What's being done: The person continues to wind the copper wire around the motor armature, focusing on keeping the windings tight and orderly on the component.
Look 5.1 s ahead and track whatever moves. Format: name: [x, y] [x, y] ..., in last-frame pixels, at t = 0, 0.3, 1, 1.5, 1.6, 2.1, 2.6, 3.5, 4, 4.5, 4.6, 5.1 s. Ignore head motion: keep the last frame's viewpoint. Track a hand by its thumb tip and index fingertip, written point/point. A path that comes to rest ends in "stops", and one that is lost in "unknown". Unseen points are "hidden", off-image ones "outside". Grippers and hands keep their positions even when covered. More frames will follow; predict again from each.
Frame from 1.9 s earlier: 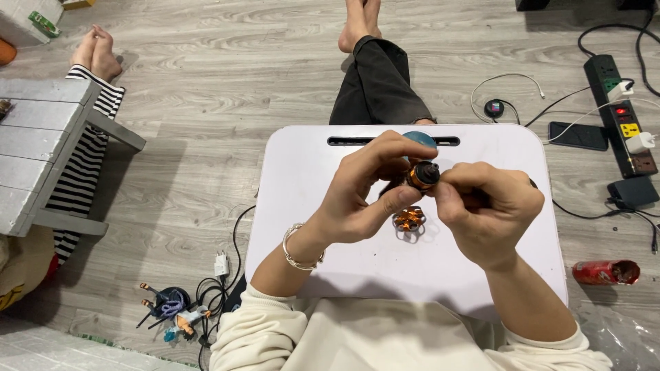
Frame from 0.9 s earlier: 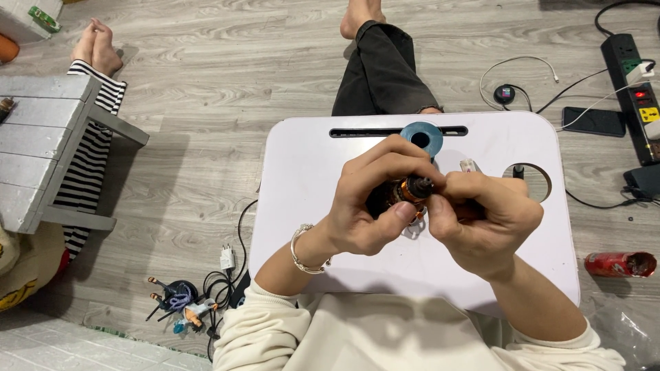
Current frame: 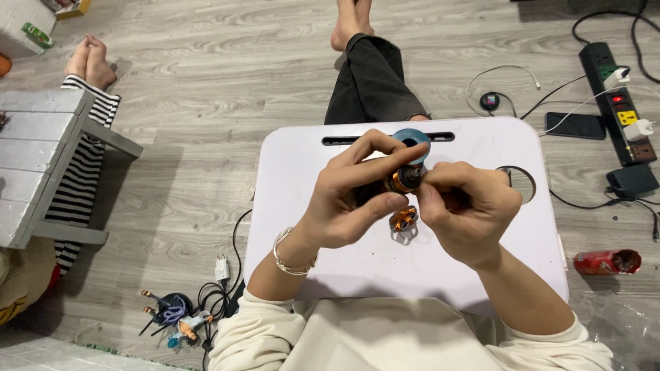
copper-wound motor armature: [400, 180] [404, 165] [398, 184] [385, 184] [385, 184] [408, 170] [406, 182] [391, 193] [390, 195] [410, 178] [403, 182] [387, 192]
left hand: [402, 196]/[417, 147] [398, 175]/[422, 141] [402, 194]/[425, 166] [393, 194]/[414, 174] [392, 195]/[416, 173] [391, 175]/[417, 133] [393, 185]/[425, 150] [391, 203]/[425, 179] [399, 208]/[432, 175] [397, 185]/[427, 153] [397, 194]/[425, 157] [396, 200]/[417, 182]
right hand: [424, 181]/[425, 194] [425, 169]/[427, 181] [411, 187]/[417, 202] [406, 187]/[410, 201] [408, 186]/[410, 200] [418, 177]/[423, 194] [413, 185]/[421, 201] [408, 196]/[410, 196] [415, 200]/[419, 202] [425, 185]/[426, 190] [420, 188]/[421, 188] [415, 193]/[430, 206]

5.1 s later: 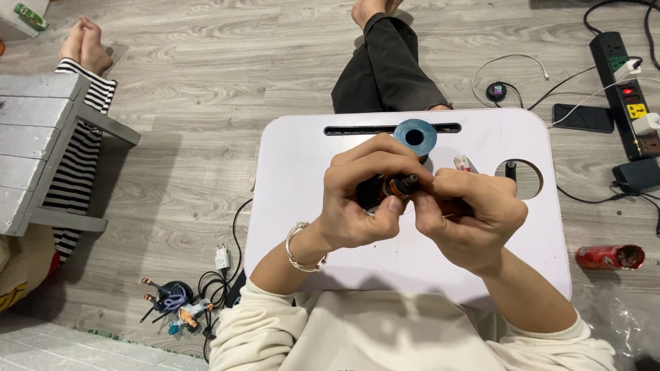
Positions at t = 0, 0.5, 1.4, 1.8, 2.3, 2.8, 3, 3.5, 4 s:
copper-wound motor armature: [393, 187] [391, 188] [417, 173] [402, 184] [389, 192] [387, 190] [387, 189] [417, 174] [415, 181]
left hand: [401, 195]/[423, 177] [405, 200]/[425, 181] [410, 185]/[429, 135] [400, 195]/[430, 158] [401, 198]/[421, 185] [401, 197]/[425, 178] [401, 195]/[423, 167] [405, 181]/[426, 139] [400, 185]/[436, 152]
right hand: [420, 188]/[435, 201] [420, 191]/[432, 204] [433, 177]/[436, 188] [421, 189]/[428, 190] [416, 193]/[424, 197] [411, 199]/[419, 204] [412, 197]/[418, 204] [426, 181]/[428, 193] [422, 193]/[425, 204]

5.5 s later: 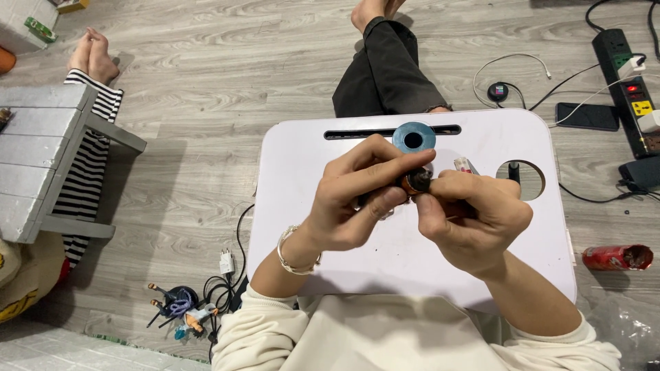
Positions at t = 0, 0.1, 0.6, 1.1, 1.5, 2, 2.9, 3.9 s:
copper-wound motor armature: [412, 182] [411, 182] [396, 187] [387, 192] [395, 191] [410, 186] [398, 185] [413, 183]
left hand: [396, 189]/[421, 152] [392, 187]/[419, 152] [398, 200]/[428, 161] [396, 201]/[418, 178] [409, 204]/[433, 176] [398, 190]/[435, 156] [397, 200]/[427, 162] [404, 187]/[436, 156]
right hand: [424, 190]/[432, 199] [423, 189]/[430, 198] [422, 190]/[422, 184] [422, 190]/[427, 195] [425, 192]/[427, 193] [432, 193]/[433, 194] [432, 186]/[433, 185] [447, 184]/[447, 182]

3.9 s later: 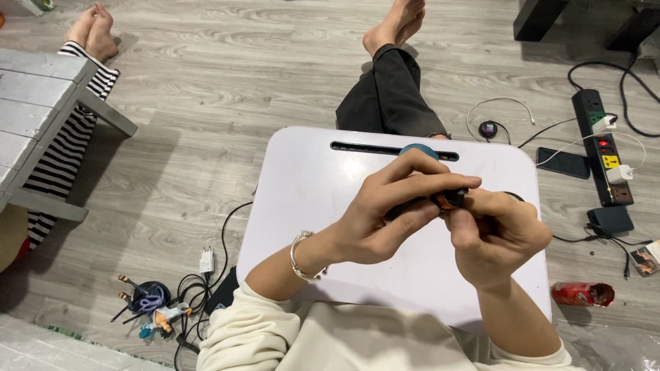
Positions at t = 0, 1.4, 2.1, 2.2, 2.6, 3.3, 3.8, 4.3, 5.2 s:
copper-wound motor armature: [441, 200] [422, 202] [411, 195] [409, 193] [411, 195] [393, 200] [374, 190] [392, 198] [428, 183]
thin copper wire strand: hidden hidden hidden hidden hidden [428, 203] [424, 195] [429, 202] [439, 214]
left hand: [432, 203]/[467, 178] [433, 216]/[455, 182] [420, 205]/[443, 192] [416, 203]/[440, 192] [409, 209]/[442, 193] [399, 216]/[419, 205] [380, 205]/[396, 197] [404, 209]/[424, 193] [422, 192]/[452, 153]
right hand: [458, 207]/[459, 205] [442, 204]/[445, 211] [437, 194]/[432, 202] [438, 193]/[435, 202] [443, 189]/[442, 204] [436, 194]/[436, 208] [447, 190]/[439, 197] [426, 212]/[420, 193] [451, 192]/[455, 190]

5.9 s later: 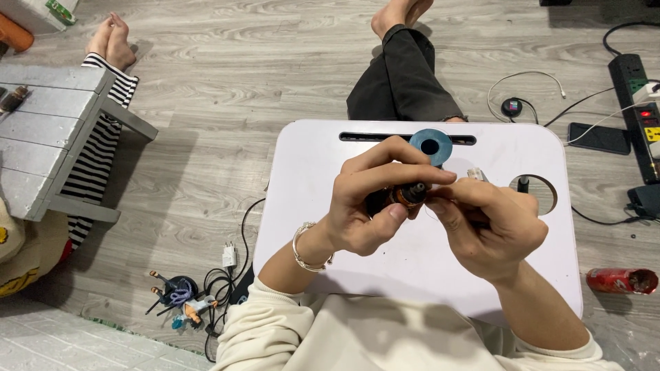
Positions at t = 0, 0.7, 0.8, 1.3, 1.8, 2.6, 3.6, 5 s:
copper-wound motor armature: [402, 195] [402, 199] [404, 200] [425, 184] [406, 197] [429, 188] stops
thin copper wire strand: [428, 214] [447, 189] [450, 185] [464, 167] hidden hidden hidden hidden
left hand: [404, 206]/[443, 175] [396, 210]/[444, 180] [400, 210]/[448, 181] [415, 190]/[450, 159] [412, 206]/[439, 187] [416, 192]/[446, 159] [427, 198]/[443, 158] [429, 204]/[448, 158]
right hand: [437, 197]/[442, 192] [430, 206]/[439, 201] [432, 205]/[443, 195] [447, 187]/[455, 186] [431, 202]/[444, 202] [445, 195]/[449, 197] [448, 195]/[454, 200] [447, 193]/[448, 200]

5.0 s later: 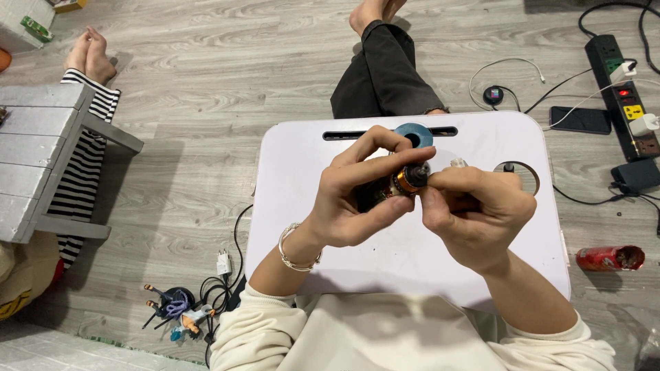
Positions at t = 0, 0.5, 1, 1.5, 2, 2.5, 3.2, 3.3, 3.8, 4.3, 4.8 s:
copper-wound motor armature: [402, 182] [406, 180] [404, 181] [408, 177] [411, 174] [406, 177] [390, 186] [391, 184] [414, 183] [506, 189] [564, 215]
left hand: [408, 197]/[423, 150] [395, 188]/[419, 152] [417, 200]/[427, 145] [412, 196]/[423, 145] [397, 184]/[408, 155] [400, 191]/[407, 158] [391, 199]/[415, 176] [393, 195]/[414, 173] [415, 192]/[442, 172] [506, 193]/[537, 179] [536, 206]/[570, 190]
right hand: [429, 184]/[430, 192] [429, 182]/[431, 189] [431, 183]/[435, 191] [435, 181]/[437, 191] [433, 180]/[437, 188] [424, 185]/[430, 186] [419, 190]/[423, 198] [419, 189]/[422, 196] [453, 200]/[452, 203] [534, 215]/[528, 222] [568, 246]/[562, 241]

